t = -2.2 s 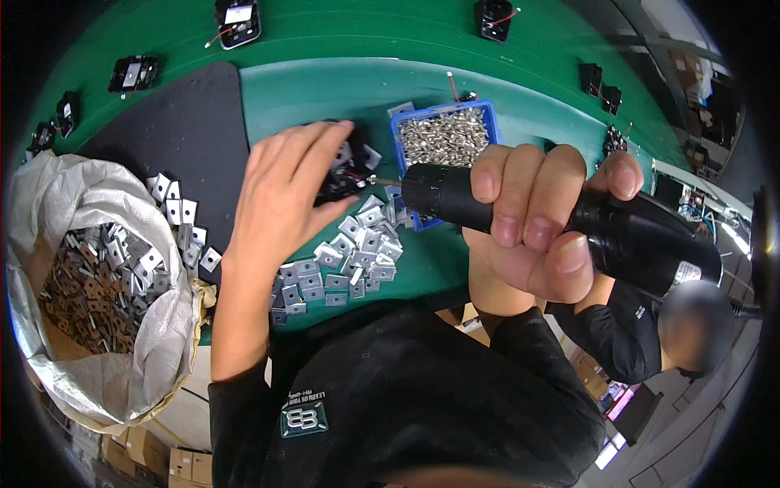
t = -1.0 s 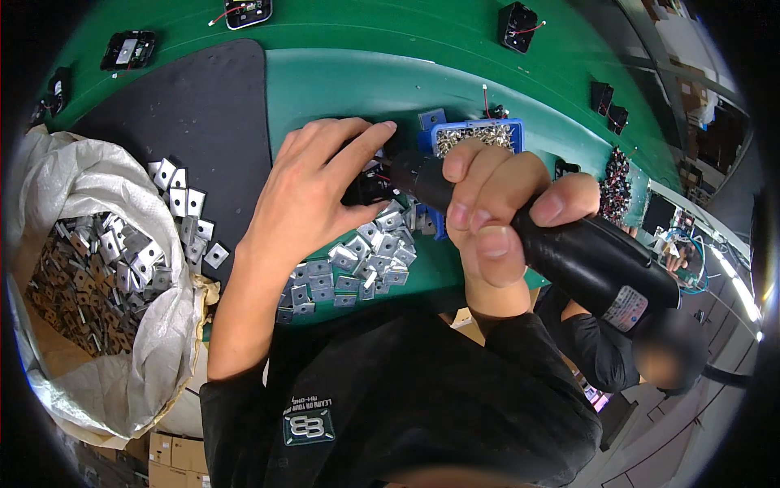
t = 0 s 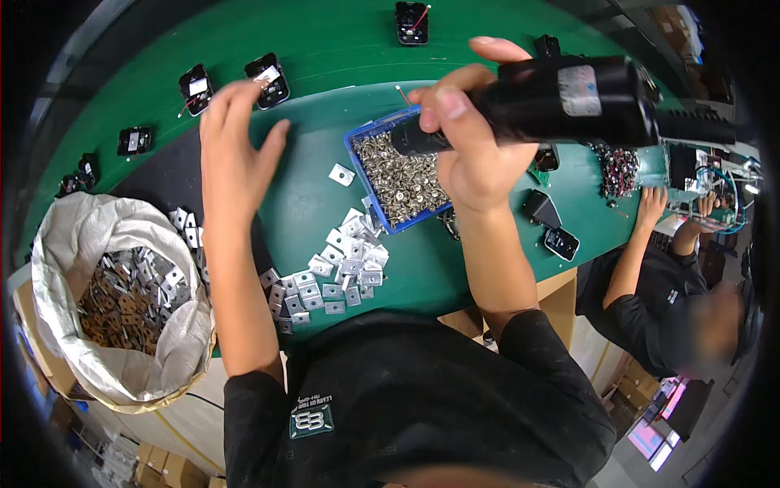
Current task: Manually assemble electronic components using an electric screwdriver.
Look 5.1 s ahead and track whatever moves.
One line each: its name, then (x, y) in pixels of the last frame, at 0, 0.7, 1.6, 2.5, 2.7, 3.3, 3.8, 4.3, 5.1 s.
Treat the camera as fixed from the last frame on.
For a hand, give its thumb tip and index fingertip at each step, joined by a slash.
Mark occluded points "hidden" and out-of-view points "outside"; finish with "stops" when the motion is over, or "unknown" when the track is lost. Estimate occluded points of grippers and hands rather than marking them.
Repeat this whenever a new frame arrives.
black electric screwdriver: (524, 107) (562, 125) (603, 122) (596, 114) (580, 120) (573, 144) (586, 167) (587, 196) (545, 186)
black plastic housing with wires: (412, 23) (412, 23) (412, 23) (383, 21) (377, 23) (295, 166) (295, 170) (283, 155) (283, 155)
square metal plate with hole: (341, 174) (326, 174) (380, 18) (371, 16) (370, 18) (294, 162) (294, 162) (287, 157) (287, 157)
left hand: (279, 130)/(269, 81) (328, 182)/(316, 167) (376, 18)/(365, 14) (375, 17)/(366, 5) (370, 23)/(364, 10) (286, 164)/(276, 150) (290, 164)/(284, 141) (373, 208)/(366, 167) (367, 214)/(359, 194)
right hand: (439, 96)/(474, 37) (490, 106)/(521, 36) (527, 152)/(558, 61) (525, 151)/(552, 57) (539, 141)/(556, 56) (554, 152)/(575, 59) (572, 176)/(589, 55) (615, 264)/(658, 133) (580, 258)/(613, 120)

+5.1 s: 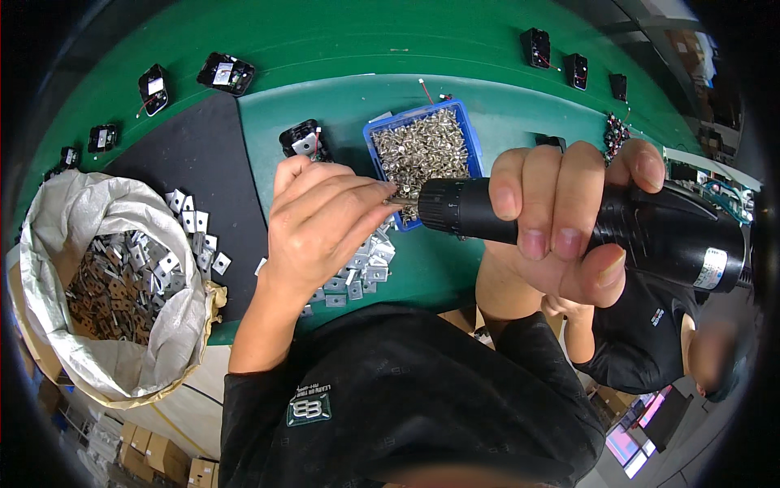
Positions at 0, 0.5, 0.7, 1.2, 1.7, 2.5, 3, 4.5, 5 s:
black electric screwdriver: (591, 220) (461, 155) (424, 133) (399, 133) (367, 179) (605, 219) (634, 210) (595, 324) (644, 220)
black plastic housing with wires: (305, 143) (312, 154) (313, 153) (317, 152) (319, 148) (326, 83) (265, 53) stops
square metal plate with hole: (305, 144) (311, 149) (315, 146) (318, 142) (315, 137) (320, 84) hidden (264, 50) (264, 50)
pile of square metal plates: (360, 268) (360, 268) (360, 268) (360, 268) (360, 268) (360, 268) (360, 268) (350, 206) (340, 186)
left hand: (386, 209)/(382, 188) (321, 185)/(302, 113) (330, 179)/(309, 113) (334, 175)/(312, 118) (334, 173)/(311, 115) (341, 104)/(325, 50) (328, 246)/(288, 164) (369, 226)/(368, 196) (370, 245)/(369, 197)
right hand: (609, 287)/(662, 175) (420, 166)/(491, 55) (354, 132)/(428, 46) (334, 134)/(387, 65) (297, 171)/(340, 140) (655, 259)/(715, 190) (692, 245)/(721, 209) (628, 355)/(680, 317) (635, 216)/(687, 131)

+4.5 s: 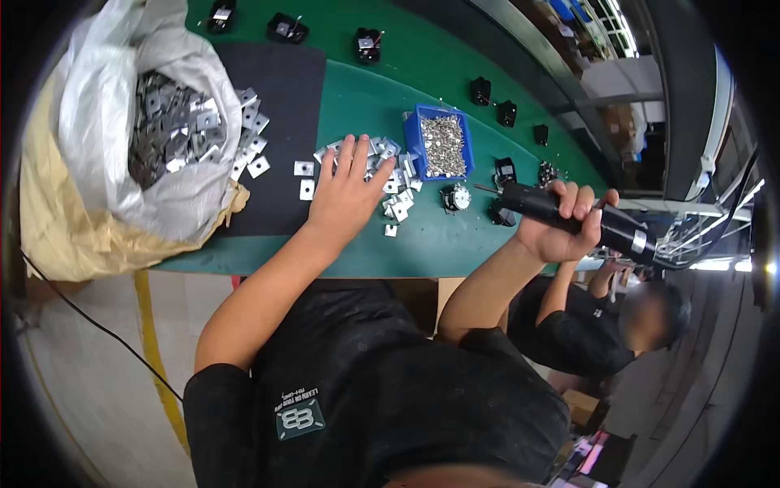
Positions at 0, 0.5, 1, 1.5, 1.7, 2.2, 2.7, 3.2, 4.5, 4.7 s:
black electric screwdriver: (573, 217) (584, 152) (550, 122) (552, 124) (553, 120) (531, 62) (533, 87) (551, 96) (565, 118) (587, 139)
black plastic housing with wires: (480, 91) (480, 91) (480, 91) (480, 91) (480, 91) (480, 91) (480, 91) (480, 91) (372, 82) (368, 84)
square metal plate with hole: hidden hidden hidden hidden (370, 157) (324, 112) (402, 84) (456, 72) (359, 80) (361, 83)
pile of square metal plates: (372, 174) (386, 146) (379, 137) stops
left hand: (383, 195)/(397, 164) (391, 201)/(403, 161) (377, 204)/(392, 182) (369, 176)/(375, 167) (370, 157)/(372, 148) (329, 120)/(326, 115) (380, 67)/(373, 64) (455, 68)/(454, 63) (364, 77)/(363, 64) (363, 80)/(364, 61)
right hand: (599, 221)/(616, 197) (580, 146)/(598, 121) (518, 105)/(534, 87) (523, 102)/(538, 86) (536, 102)/(541, 89) (512, 77)/(505, 69) (518, 114)/(532, 90) (516, 128)/(544, 97) (534, 114)/(541, 95) (566, 127)/(572, 97)

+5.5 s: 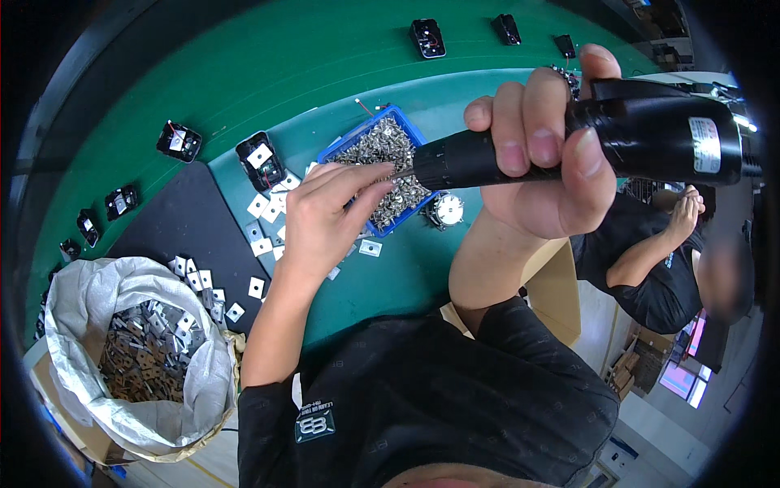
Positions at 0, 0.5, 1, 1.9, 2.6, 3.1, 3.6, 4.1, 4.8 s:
black electric screwdriver: (579, 144) (580, 156) (579, 156) (570, 151) (500, 128) (315, 75) (295, 84) (294, 87) (364, 88)
black plastic housing with wires: (261, 161) (261, 161) (261, 161) (261, 161) (261, 161) (284, 162) (285, 162) (285, 164) (280, 158)
square metal plate with hole: (260, 156) (260, 156) (260, 156) (260, 156) (260, 156) (283, 155) (282, 156) (281, 156) (277, 152)
left hand: (385, 188)/(386, 168) (373, 190)/(387, 170) (379, 195)/(391, 173) (387, 194)/(393, 174) (277, 215)/(226, 129) (292, 193)/(266, 133) (296, 187)/(263, 134) (294, 188)/(265, 134) (292, 180)/(260, 128)
right hand: (597, 158)/(592, 34) (594, 182)/(597, 42) (595, 186)/(596, 48) (579, 172)/(578, 32) (467, 148)/(468, 23) (257, 101)/(278, 21) (255, 100)/(277, 26) (263, 100)/(283, 28) (317, 98)/outside

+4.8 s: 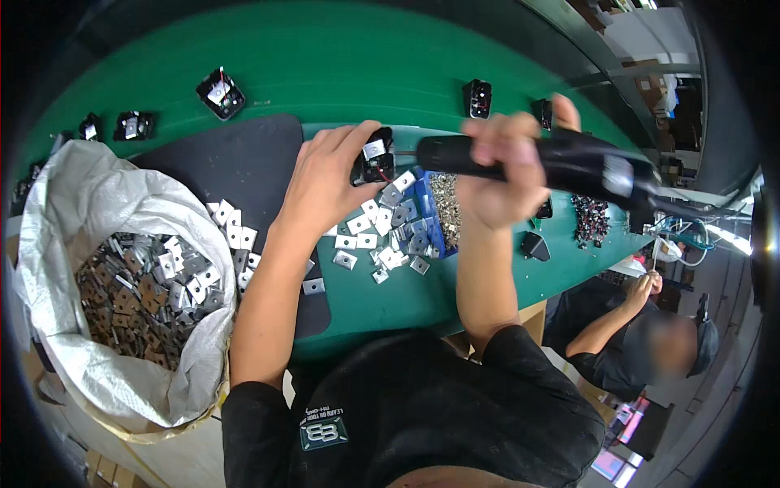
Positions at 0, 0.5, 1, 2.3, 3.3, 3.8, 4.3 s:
black electric screwdriver: (542, 159) (546, 200) (534, 345) (464, 315) (459, 316) (462, 318) (453, 312)
black plastic housing with wires: (374, 156) (322, 79) hidden hidden hidden hidden hidden
square metal plate with hole: (374, 149) (323, 75) hidden hidden hidden hidden hidden
newspaper sheet: hidden (485, 378) (485, 378) hidden hidden hidden (470, 366)
left hand: (376, 180)/(376, 121) (307, 95)/(303, 36) (393, 290)/(406, 262) (455, 324)/(451, 304) (460, 329)/(458, 309) stops
right hand: (518, 148)/(560, 97) (511, 259)/(532, 187) (501, 386)/(541, 315) (424, 324)/(426, 307) (422, 316)/(422, 307) (415, 325)/(415, 317) (423, 338)/(423, 331)

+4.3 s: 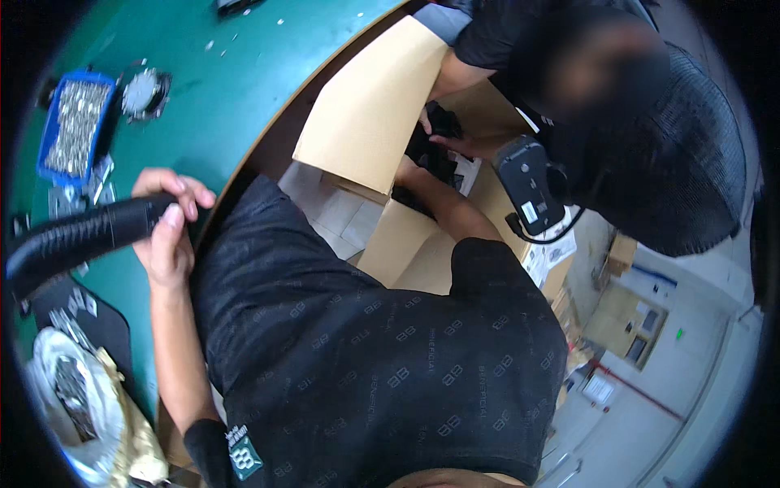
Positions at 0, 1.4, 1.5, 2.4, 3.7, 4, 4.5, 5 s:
black electric screwdriver: (91, 234) (83, 239) (78, 236) (75, 211) (64, 204) (62, 212) (64, 207) (72, 224)
newspaper sheet: (463, 173) (430, 174) (434, 171) (455, 179) (538, 236) (517, 236) (492, 226) (504, 233)
left hand: (176, 211)/(177, 183) (192, 209)/(183, 189) (184, 204)/(177, 186) (175, 187)/(175, 171) (135, 173)/(146, 164) (131, 176)/(143, 164) (123, 181)/(136, 163) (162, 193)/(162, 170)
right hand: (375, 188)/(371, 180) (443, 190)/(438, 184) (454, 195)/(445, 188) (503, 216)/(497, 206) (515, 336)/(512, 336) (509, 337)/(503, 335) (488, 234)/(514, 238) (500, 245)/(502, 259)

